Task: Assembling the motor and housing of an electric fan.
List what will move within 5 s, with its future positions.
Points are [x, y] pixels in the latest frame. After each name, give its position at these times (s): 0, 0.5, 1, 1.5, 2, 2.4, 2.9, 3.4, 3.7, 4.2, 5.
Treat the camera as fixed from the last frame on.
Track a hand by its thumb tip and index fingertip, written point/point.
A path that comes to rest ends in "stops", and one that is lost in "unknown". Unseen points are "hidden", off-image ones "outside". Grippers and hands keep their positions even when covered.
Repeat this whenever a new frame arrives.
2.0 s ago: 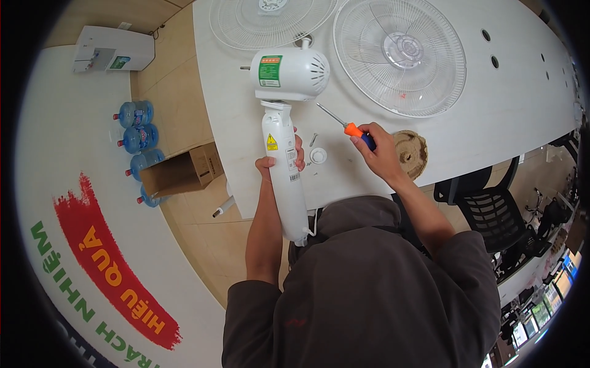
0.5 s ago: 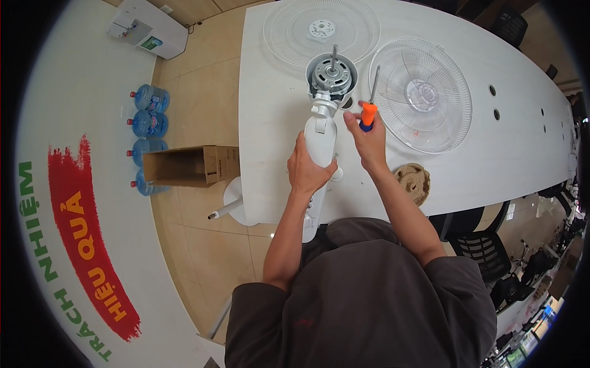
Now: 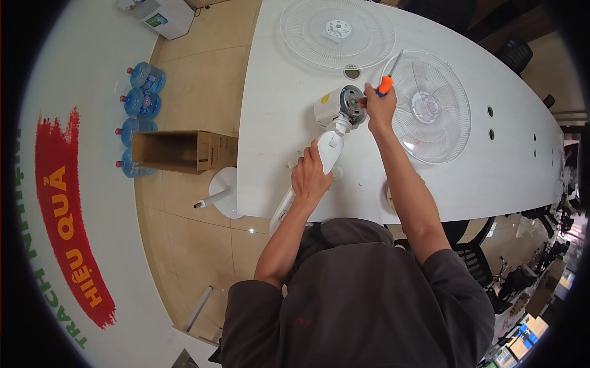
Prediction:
white fan motor head with control column: [327, 149] [327, 156] [326, 165] [321, 164] [316, 153] [318, 157] [321, 157] [321, 159] [321, 158] [317, 159] [313, 155]
orange and blue screwdriver: [385, 85] [391, 117] [391, 131] [389, 126] [328, 66] [321, 75] [343, 70] [389, 126] [385, 152] [375, 147] [374, 148]
left hand: [327, 172]/[314, 142] [317, 178]/[315, 154] [316, 179]/[316, 161] [313, 184]/[309, 161] [313, 176]/[312, 155] [311, 176]/[317, 161] [324, 183]/[318, 157] [323, 184]/[317, 158] [323, 184]/[315, 158] [321, 181]/[314, 157] [319, 171]/[309, 155]
right hand: [364, 83]/[372, 88] [378, 114]/[386, 121] [380, 129]/[387, 136] [377, 126]/[383, 132] [316, 81]/[327, 77] [312, 91]/[321, 86] [335, 88]/[337, 84] [373, 133]/[380, 129] [376, 160]/[384, 158] [365, 146]/[379, 134] [322, 103]/[330, 106]

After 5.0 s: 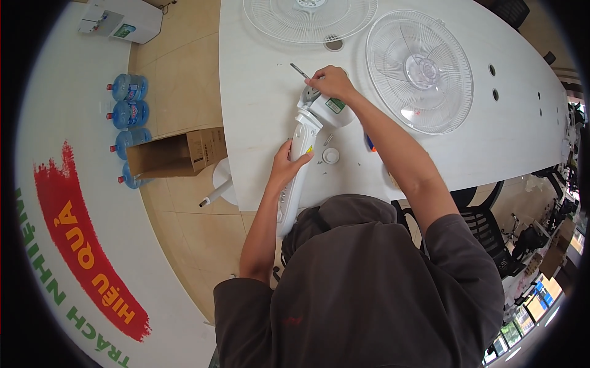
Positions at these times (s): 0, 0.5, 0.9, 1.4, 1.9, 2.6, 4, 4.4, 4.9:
white fan motor head with control column: [304, 141] [302, 142] [305, 139] [308, 139] [311, 139] [313, 141] [324, 121] [359, 128] [390, 152]
left hand: [312, 158]/[300, 141] [310, 151]/[304, 146] [296, 143]/[302, 148] [296, 152]/[304, 146] [302, 156]/[306, 146] [307, 161]/[312, 141] [326, 201]/[298, 184] [342, 194]/[304, 164] [385, 195]/[354, 173]
right hand: [304, 84]/[314, 84] [335, 112]/[341, 108] [298, 140]/[308, 133] [300, 142]/[312, 129] [303, 143]/[315, 128] [304, 141]/[318, 125] [341, 91]/[318, 97] [394, 86]/[342, 93] [436, 129]/[383, 137]

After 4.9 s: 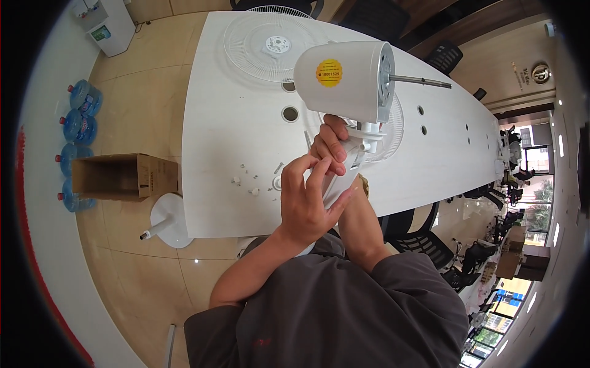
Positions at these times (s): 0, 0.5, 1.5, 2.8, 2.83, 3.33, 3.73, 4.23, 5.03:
white fan motor head with control column: [350, 147] [352, 147] [328, 139] [301, 118] [301, 118] [304, 132] [303, 131] [280, 137] [271, 153]
left hand: [346, 189]/[327, 159] [351, 172]/[335, 160] [344, 151]/[307, 126] [302, 179]/[280, 161] [302, 181]/[280, 162] [302, 183]/[288, 170] [308, 163]/[302, 177] [281, 148]/[290, 164] [256, 160]/[289, 179]
right hand: [381, 130]/[345, 135] [387, 132]/[343, 141] [364, 114]/[306, 112] [323, 75]/[299, 79] [324, 74]/[300, 79] [313, 82]/[303, 85] [303, 90]/[294, 97] [283, 94]/[281, 96] [275, 119]/[282, 127]

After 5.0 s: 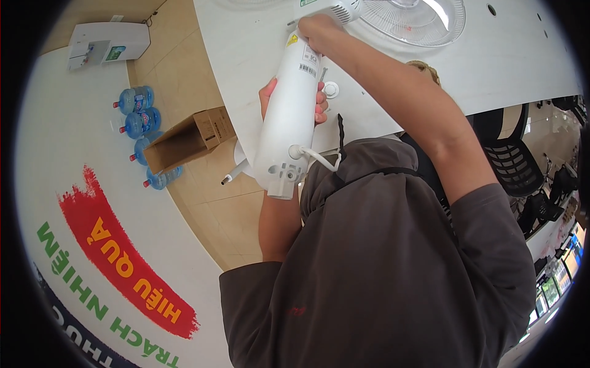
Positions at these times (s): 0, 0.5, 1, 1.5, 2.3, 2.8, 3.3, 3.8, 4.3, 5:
white fan motor head with control column: [302, 63] [308, 75] [299, 73] [307, 70] [311, 39] [318, 42] [328, 57] [328, 68] stops
left hand: [271, 77]/[322, 86] [281, 100]/[330, 101] [272, 95]/[323, 89] [281, 87]/[330, 87] [320, 98]/[320, 87] [347, 110]/[311, 88] [342, 115]/[310, 99] [334, 124]/[311, 108] [335, 117]/[313, 107] [341, 113]/[322, 108]
right hand: [300, 27]/[316, 31] [307, 38]/[327, 39] [292, 35]/[316, 30] [305, 30]/[326, 28] [314, 1]/[298, 16] outside/[302, 18] [345, 21]/[312, 39] [330, 7]/[351, 19] [309, 25]/[335, 14] [321, 31]/[337, 1]

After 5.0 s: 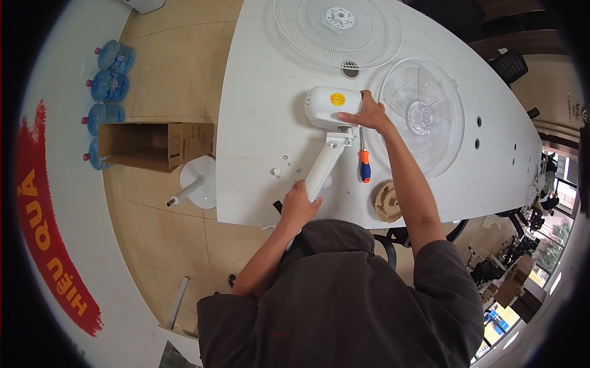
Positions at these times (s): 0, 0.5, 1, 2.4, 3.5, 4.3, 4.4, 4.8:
white fan motor head with control column: [329, 155] [328, 154] [330, 148] [349, 184] [322, 170] [295, 149] stops
left hand: [321, 200]/[304, 188] [321, 197]/[302, 186] [314, 184]/[307, 173] [327, 216]/[313, 177] [289, 193]/[287, 176] [300, 185]/[294, 178] [299, 183]/[292, 177] [276, 173]/[272, 174]
right hand: [338, 118]/[364, 93] [340, 116]/[342, 93] [350, 100]/[352, 67] [406, 160]/[434, 77] [358, 149]/[378, 116] [307, 116]/[323, 107] [304, 112]/[319, 106] [297, 111]/[315, 101]

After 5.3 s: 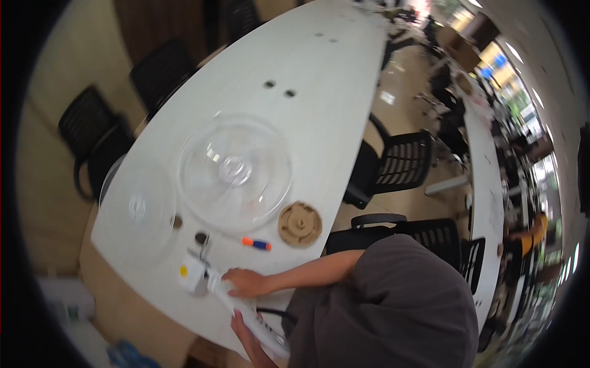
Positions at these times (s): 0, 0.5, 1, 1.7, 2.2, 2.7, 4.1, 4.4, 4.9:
white fan motor head with control column: [226, 293] [228, 272] [228, 271] [228, 270] [226, 268] [226, 275] [229, 268] [231, 268] [237, 272]
left hand: [236, 309]/[242, 304] [240, 282]/[250, 279] [237, 277]/[250, 276] [237, 273]/[250, 272] [232, 270]/[248, 268] [234, 268]/[249, 269] [240, 276]/[254, 274] [246, 280]/[255, 276] [254, 283]/[254, 281]
right hand: [231, 295]/[224, 278] [267, 296]/[258, 279] [266, 291]/[257, 277] [264, 287]/[262, 279] [315, 309]/[287, 292] [319, 303]/[291, 297] [264, 272]/[261, 260] [224, 261]/[226, 255] [229, 262]/[233, 259]

